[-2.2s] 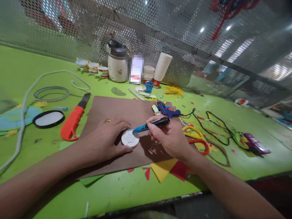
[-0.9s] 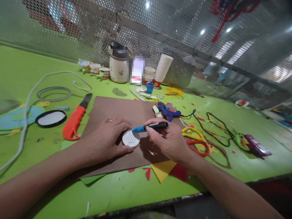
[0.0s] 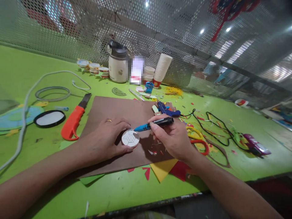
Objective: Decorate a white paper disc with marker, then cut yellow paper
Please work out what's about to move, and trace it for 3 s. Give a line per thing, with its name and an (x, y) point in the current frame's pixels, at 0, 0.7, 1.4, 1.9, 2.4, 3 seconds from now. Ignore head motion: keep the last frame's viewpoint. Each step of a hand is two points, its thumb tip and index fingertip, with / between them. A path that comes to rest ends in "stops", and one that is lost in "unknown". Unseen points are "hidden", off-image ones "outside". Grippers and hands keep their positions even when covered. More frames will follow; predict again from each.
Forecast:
right hand: (151, 125)/(149, 125) (147, 130)/(145, 130) (147, 130)/(146, 129) (152, 123)/(151, 123) (146, 129)/(146, 130) (154, 121)/(152, 122)

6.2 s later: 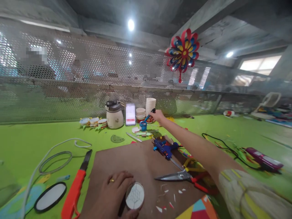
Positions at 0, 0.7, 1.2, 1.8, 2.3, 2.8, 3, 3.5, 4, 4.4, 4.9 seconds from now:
blue and black marker: (150, 116) (164, 140) (163, 163) (157, 172) (157, 179) (155, 182) (154, 181) (156, 181) (160, 177) (157, 178) (155, 180)
white patterned paper disc: (135, 196) (135, 192) (138, 192) (139, 193) (140, 194) (139, 194) stops
left hand: (132, 210)/(137, 185) (136, 205)/(137, 185) (141, 204)/(139, 184) (144, 207)/(139, 186) (144, 206)/(138, 188) (144, 206)/(139, 188) (145, 206)/(138, 187) (144, 206)/(138, 187) (145, 204)/(140, 180) (146, 205)/(142, 185) (146, 207)/(140, 185)
right hand: (147, 112)/(148, 112) (165, 132)/(168, 141) (164, 154)/(162, 159) (155, 174)/(154, 169) (153, 184)/(153, 180) (151, 187)/(150, 183) (151, 189)/(149, 184) (152, 187)/(150, 181) (155, 180)/(155, 178) (153, 183)/(152, 179) (151, 185)/(150, 179)

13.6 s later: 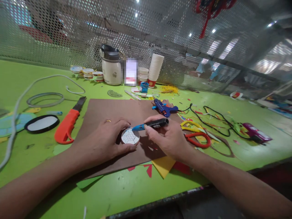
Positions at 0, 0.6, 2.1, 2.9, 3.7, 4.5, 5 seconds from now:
blue and black marker: (150, 125) (152, 125) (155, 122) (154, 123) (153, 116) (153, 119) (149, 124)
right hand: (145, 129)/(145, 127) (147, 127)/(147, 126) (149, 125)/(149, 124) (148, 125)/(148, 124) (150, 114)/(149, 118) (148, 120)/(150, 119) (143, 127)/(144, 124)

